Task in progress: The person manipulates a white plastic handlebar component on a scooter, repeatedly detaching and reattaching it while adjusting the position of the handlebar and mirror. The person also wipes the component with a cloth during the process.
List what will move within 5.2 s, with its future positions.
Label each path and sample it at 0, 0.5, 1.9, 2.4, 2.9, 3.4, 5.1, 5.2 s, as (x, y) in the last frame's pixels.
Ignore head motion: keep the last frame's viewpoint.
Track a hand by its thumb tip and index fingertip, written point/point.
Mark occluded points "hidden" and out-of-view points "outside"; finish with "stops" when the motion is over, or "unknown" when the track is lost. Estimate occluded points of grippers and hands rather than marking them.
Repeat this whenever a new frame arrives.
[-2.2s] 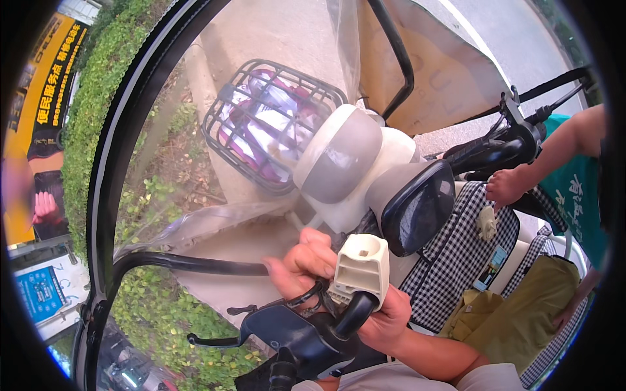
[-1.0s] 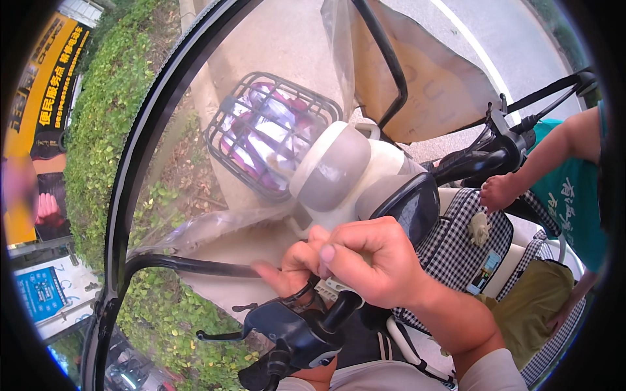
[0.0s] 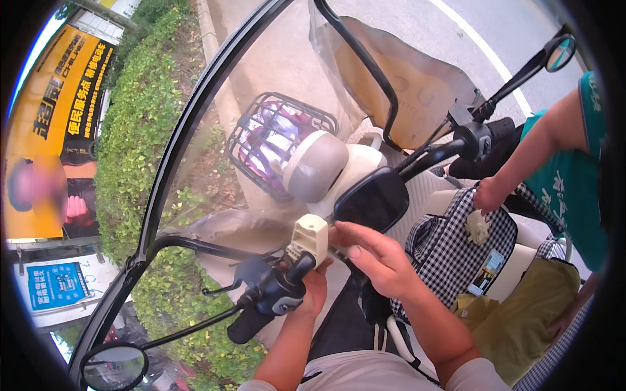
white plastic handlebar clamp mount: (309, 239) (305, 238) (304, 240) (311, 236) (309, 233) (315, 233) (324, 227) (326, 227)
left hand: (286, 260)/(299, 239) (287, 252)/(304, 233) (295, 260)/(310, 243) (293, 259)/(307, 243) (297, 261)/(308, 243) (300, 259)/(315, 242) (304, 303)/(318, 293) (256, 301)/(261, 299)
right hand: (352, 251)/(337, 225) (303, 225)/(292, 218) (294, 235)/(297, 224) (296, 244)/(299, 217) (296, 234)/(301, 218) (302, 232)/(306, 215) (309, 224)/(321, 217) (312, 224)/(323, 216)

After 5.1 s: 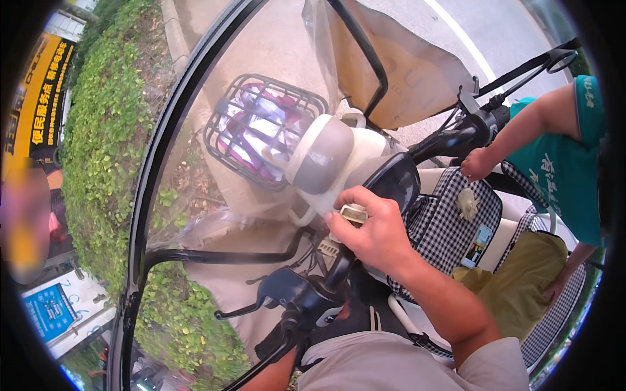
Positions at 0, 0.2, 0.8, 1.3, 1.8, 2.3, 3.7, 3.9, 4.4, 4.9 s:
white plastic handlebar clamp mount: (346, 221) (347, 221) (334, 236) (342, 227) (347, 226) (349, 224) (351, 233) (351, 232) (350, 233) (345, 235)
left hand: (322, 301)/(333, 288) (263, 305)/(267, 301) (330, 211)/(341, 208) (338, 215)/(344, 200) (328, 219)/(337, 210) (329, 220)/(328, 217) (317, 231)/(322, 226) (318, 227)/(322, 224) (319, 226)/(323, 220) (316, 221)/(324, 220)
right hand: (331, 220)/(340, 210) (333, 219)/(342, 209) (334, 210)/(337, 212) (325, 224)/(332, 209) (330, 220)/(336, 211) (332, 218)/(340, 209) (341, 222)/(351, 213) (340, 219)/(350, 211) (346, 219)/(352, 212) (359, 223)/(362, 214)

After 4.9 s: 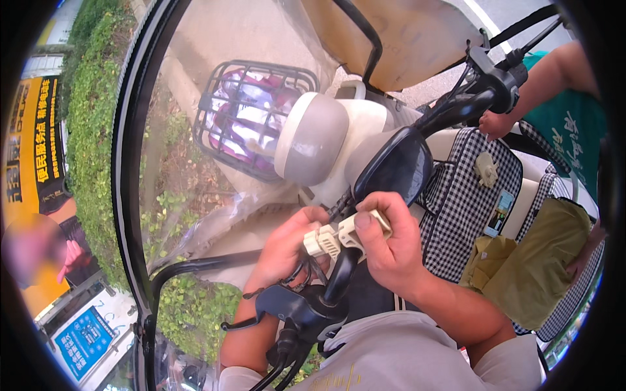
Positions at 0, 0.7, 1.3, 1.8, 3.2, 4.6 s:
white plastic handlebar clamp mount: (346, 233) (337, 228) (344, 228) (345, 244) (324, 282) (322, 266)
black scooter handlebar with display and mirrors: (395, 166) (375, 199) (398, 175) (403, 178) (413, 202) (408, 190)
left hand: (312, 219)/(321, 216) (289, 232)/(305, 214) (301, 235)/(313, 206) (307, 260)/(321, 219) (214, 235)/(229, 220) (253, 243)/(282, 229)
right hand: (358, 220)/(362, 207) (237, 204)/(271, 178) (353, 253)/(347, 232) (352, 268)/(353, 239) (346, 305)/(349, 281) (347, 296)/(345, 269)

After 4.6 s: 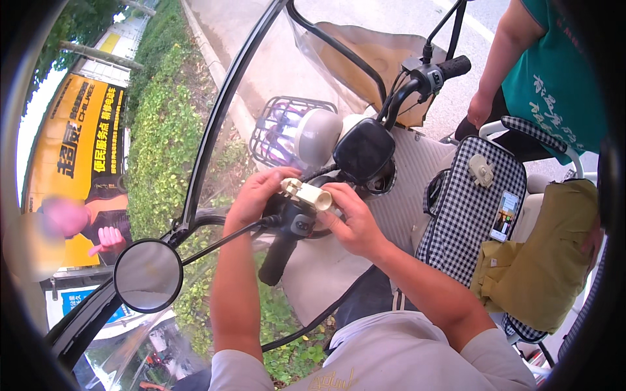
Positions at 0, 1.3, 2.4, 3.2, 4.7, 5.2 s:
white plastic handlebar clamp mount: (308, 195) (306, 194) (308, 197) (296, 200) (315, 193) (315, 190)
small cream plastic holder piece: (480, 171) (480, 171) (480, 171) (480, 171) (470, 212) (454, 217)
left hand: (270, 170)/(290, 174) (281, 187)/(293, 185) (288, 187)/(297, 182) (279, 189)/(289, 184) (291, 191)/(297, 179) (284, 180)/(296, 174)
right hand: (321, 215)/(321, 196) (319, 217)/(318, 195) (320, 218)/(321, 194) (445, 195)/(455, 183) (463, 230)/(485, 211) (408, 219)/(414, 201)

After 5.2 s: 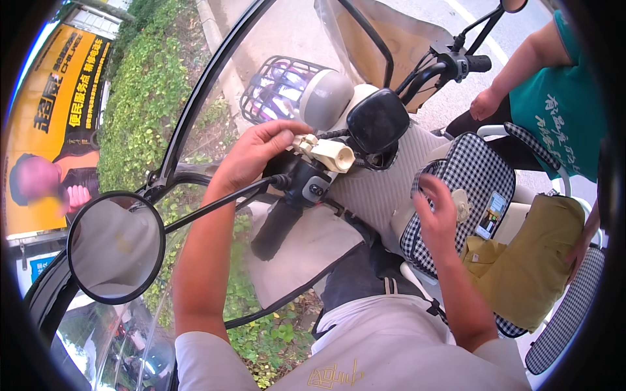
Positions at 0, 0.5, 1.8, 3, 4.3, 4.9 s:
white plastic handlebar clamp mount: (326, 152) (333, 154) (338, 161) (318, 151) (326, 155) (319, 156)
left hand: (294, 135)/(305, 131) (282, 138)/(283, 163) (286, 138)/(284, 157) (297, 143)/(309, 136) (292, 156)/(306, 139) (289, 153)/(301, 136)
right hand: (415, 199)/(421, 181) (293, 148)/(318, 138) (293, 145)/(311, 134) (324, 131)/(322, 131) (312, 119)/(314, 133) (335, 125)/(313, 138)

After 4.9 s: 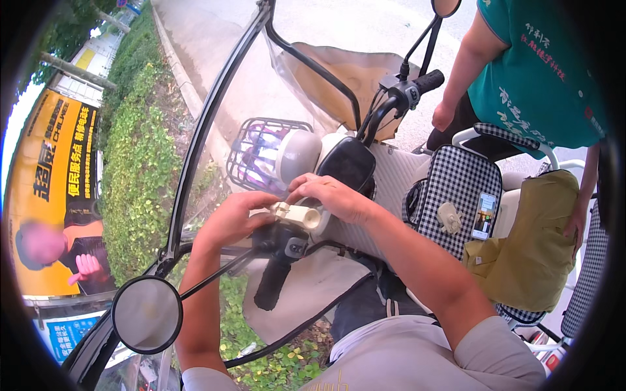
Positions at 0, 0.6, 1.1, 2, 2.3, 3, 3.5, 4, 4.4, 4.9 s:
white plastic handlebar clamp mount: (297, 215) (297, 215) (286, 217) (295, 210) (299, 208) (300, 212) (303, 214) (301, 216) (276, 209) (314, 216)
left hand: (271, 218)/(279, 201) (273, 220)/(281, 202) (260, 224)/(271, 205) (267, 215)/(276, 198) (271, 215)/(282, 197) (270, 216)/(279, 201) (275, 215)/(285, 197) (270, 218)/(278, 202) (261, 221)/(264, 204) (289, 276)/(253, 244)
right hand: (304, 186)/(289, 200) (303, 189)/(287, 202) (322, 212)/(305, 211) (231, 386)/outside (235, 379)/(224, 390) (229, 382)/outside outside (275, 366)/(258, 361) (280, 212)/(291, 205) (277, 213)/(294, 206)

